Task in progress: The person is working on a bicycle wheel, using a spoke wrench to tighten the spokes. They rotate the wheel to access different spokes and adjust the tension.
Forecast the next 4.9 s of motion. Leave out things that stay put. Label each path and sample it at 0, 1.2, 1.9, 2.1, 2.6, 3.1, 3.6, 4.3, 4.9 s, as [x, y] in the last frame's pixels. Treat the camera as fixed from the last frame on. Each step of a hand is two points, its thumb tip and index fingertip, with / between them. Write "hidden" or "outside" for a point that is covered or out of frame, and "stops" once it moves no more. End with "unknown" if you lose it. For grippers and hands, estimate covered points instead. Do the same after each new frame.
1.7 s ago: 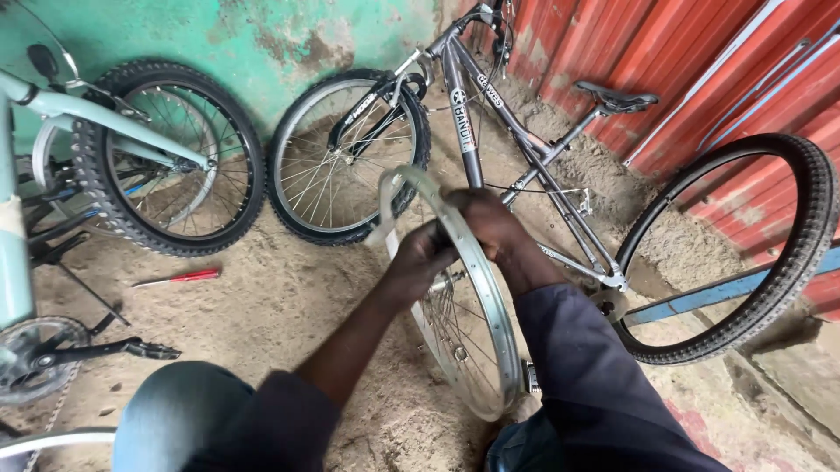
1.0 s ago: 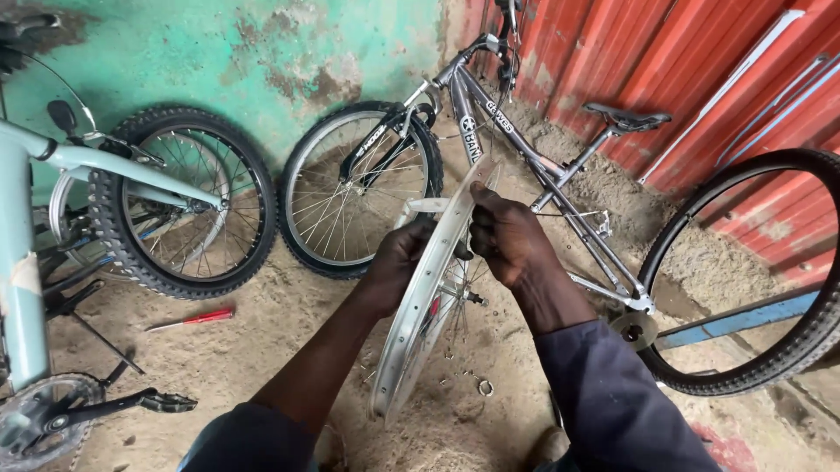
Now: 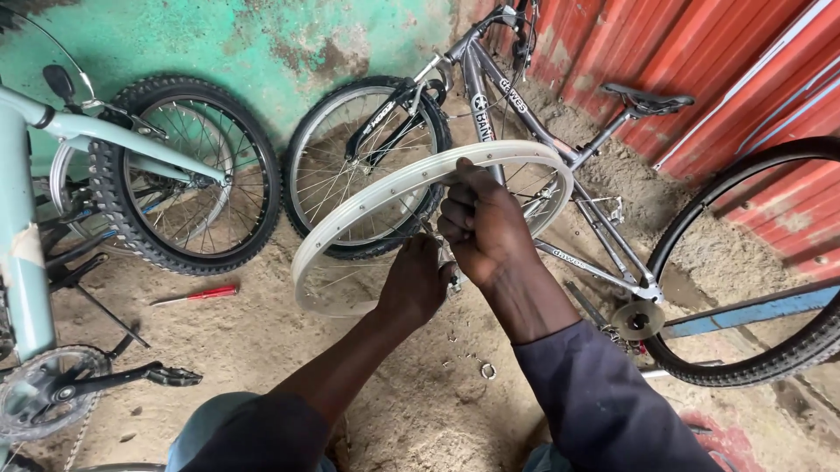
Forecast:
silver spoked bicycle wheel without tire: [433, 233] [409, 209] [400, 219] [400, 217] [374, 200] [355, 200] [296, 181] [262, 180] [345, 200]
left hand: [455, 264]/[440, 251] [427, 212]/[427, 230] [429, 219]/[433, 229] [431, 220]/[433, 228] [400, 198]/[408, 213] [381, 187]/[396, 205] [319, 166]/[344, 187] [287, 159]/[314, 182] [371, 176]/[379, 203]
right hand: [460, 163]/[460, 178] [443, 237]/[449, 247] [443, 236]/[445, 234] [445, 236]/[446, 233] [438, 226]/[442, 228] [426, 251]/[439, 256] [422, 280]/[429, 287] [470, 248]/[477, 251] [428, 236]/[420, 219]

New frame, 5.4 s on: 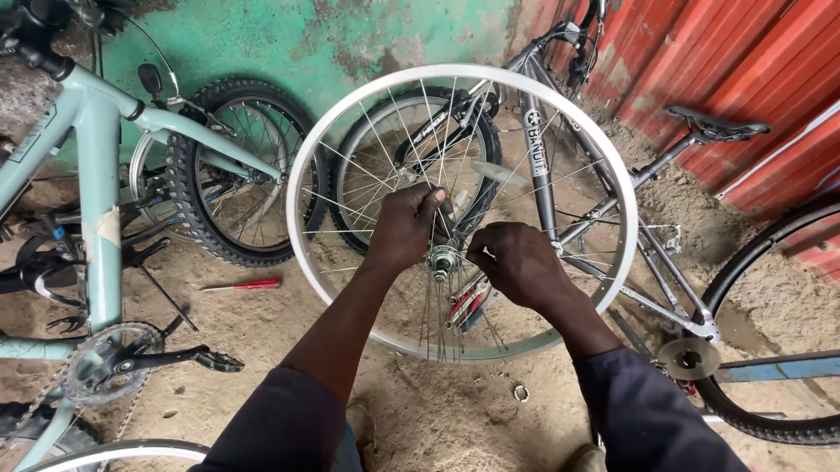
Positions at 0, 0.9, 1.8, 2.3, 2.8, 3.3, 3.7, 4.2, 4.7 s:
silver spoked bicycle wheel without tire: [459, 216] [434, 224] [435, 227] [450, 231] [454, 237] [455, 235] [485, 226] [477, 259] [460, 257]
left hand: [441, 192]/[449, 214] [450, 211]/[447, 235] [441, 205]/[439, 230] [460, 220]/[454, 244] [455, 221]/[454, 239] [464, 259]/[459, 250] [466, 240]/[461, 238] [477, 234]/[481, 246] [480, 238]/[481, 247]
right hand: [472, 256]/[475, 258] [489, 260]/[488, 261] [483, 266]/[486, 260] [486, 240]/[487, 233] [487, 237]/[491, 247] [481, 239]/[488, 242] [486, 215]/[503, 207] [497, 209]/[494, 234] [503, 203]/[507, 231]

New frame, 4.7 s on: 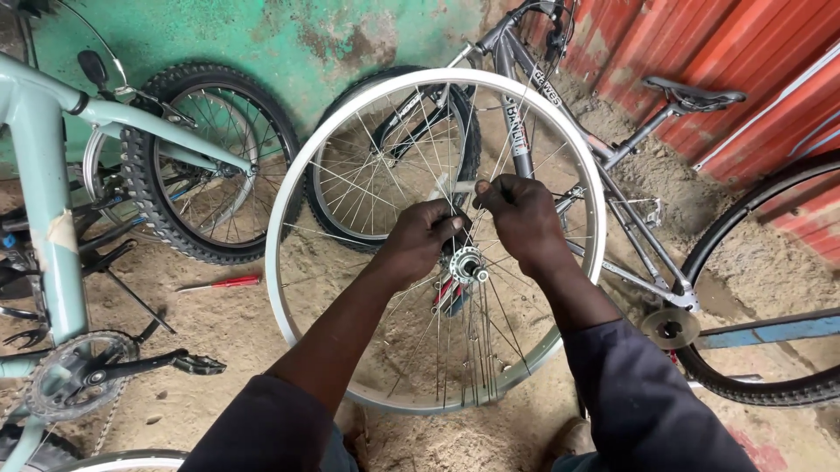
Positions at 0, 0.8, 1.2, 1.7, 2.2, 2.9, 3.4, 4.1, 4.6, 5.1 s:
silver spoked bicycle wheel without tire: [440, 243] [457, 213] [435, 221] [446, 209] [447, 204] [447, 200] [424, 192] [417, 194] [405, 184] [390, 181]
left hand: [459, 222]/[461, 231] [468, 226]/[459, 231] [447, 207]/[440, 212] [443, 203]/[438, 205] [442, 201]/[440, 207] [443, 203]/[439, 206] [429, 195]/[426, 199] [420, 196]/[416, 199] [414, 194]/[410, 198] [406, 187]/[406, 193]
right hand: [481, 185]/[486, 214] [483, 180]/[486, 208] [471, 224]/[467, 224] [482, 221]/[471, 216] [479, 231]/[470, 231] [475, 253]/[470, 243] [487, 241]/[487, 230] [483, 239]/[487, 245] [471, 237]/[473, 237] [504, 233]/[507, 233]

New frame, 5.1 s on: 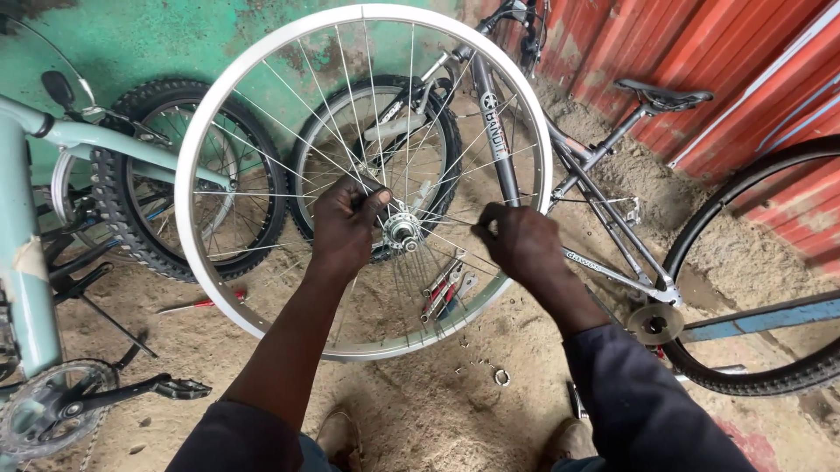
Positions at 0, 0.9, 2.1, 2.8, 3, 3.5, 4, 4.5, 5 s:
silver spoked bicycle wheel without tire: [367, 187] [443, 245] [433, 232] [465, 239] [485, 257] [479, 271] [495, 254] [472, 259] [453, 251]
left hand: [383, 193]/[383, 199] [451, 229]/[446, 233] [410, 194]/[431, 224] [410, 214]/[417, 252] [413, 224]/[413, 250] [370, 187]/[387, 183] [370, 210]/[386, 213] [369, 173]/[375, 198] [388, 186]/[394, 204]
right hand: [484, 235]/[486, 235] [497, 191]/[518, 169] [471, 192]/[464, 212] [480, 194]/[473, 223] [478, 208]/[479, 237] [484, 209]/[487, 240] [520, 189]/[519, 217] [440, 237]/[462, 253] [459, 231]/[480, 242]

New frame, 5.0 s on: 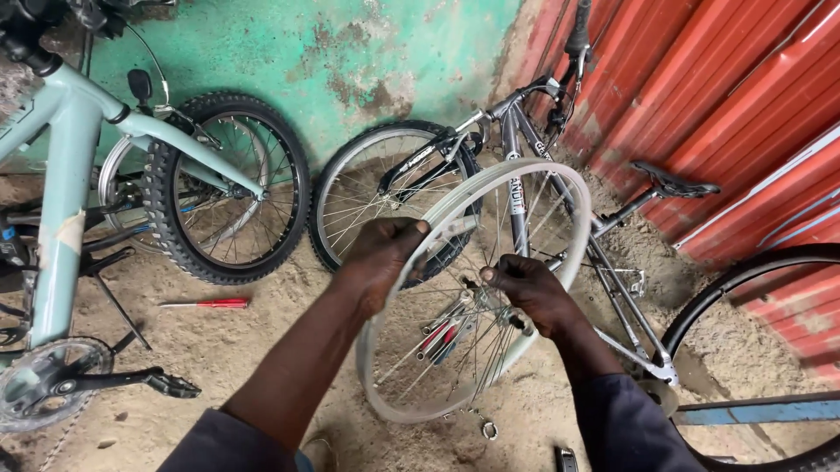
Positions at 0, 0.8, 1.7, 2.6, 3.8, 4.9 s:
silver spoked bicycle wheel without tire: [474, 291] [483, 285] [477, 290] [492, 281] [480, 279] [492, 267]
left hand: [425, 221]/[428, 238] [452, 243]/[458, 236] [447, 242]/[456, 254] [481, 270]/[485, 293] [465, 261]/[473, 284] [474, 265]/[487, 283]
right hand: [481, 274]/[499, 287] [494, 261]/[506, 275] [482, 273]/[496, 285] [534, 226]/[520, 239] [504, 275]/[493, 264] [516, 252]/[513, 268]

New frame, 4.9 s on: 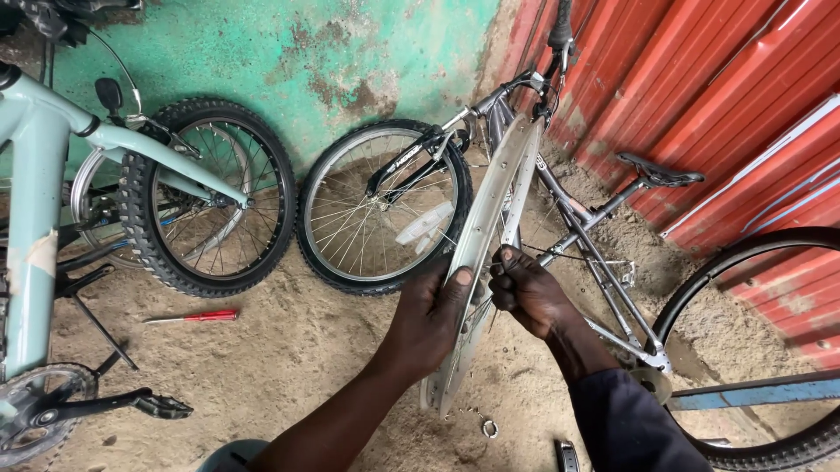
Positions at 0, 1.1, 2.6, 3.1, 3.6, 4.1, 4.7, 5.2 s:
silver spoked bicycle wheel without tire: [482, 267] [446, 307] [428, 333] [430, 336] [416, 333] [409, 331] [420, 339] [421, 338]
left hand: [464, 268]/[477, 285] [459, 255]/[465, 261] [463, 270]/[462, 298] [463, 280]/[465, 289] [440, 257]/[442, 282] [431, 253]/[413, 275] [448, 264]/[441, 297] [449, 265]/[442, 297]
right hand: [505, 249]/[503, 266] [470, 268]/[473, 292] [495, 247]/[481, 282] [468, 248]/[453, 282] [504, 263]/[487, 255] [505, 259]/[489, 246] [504, 240]/[494, 244] [500, 246]/[496, 235]

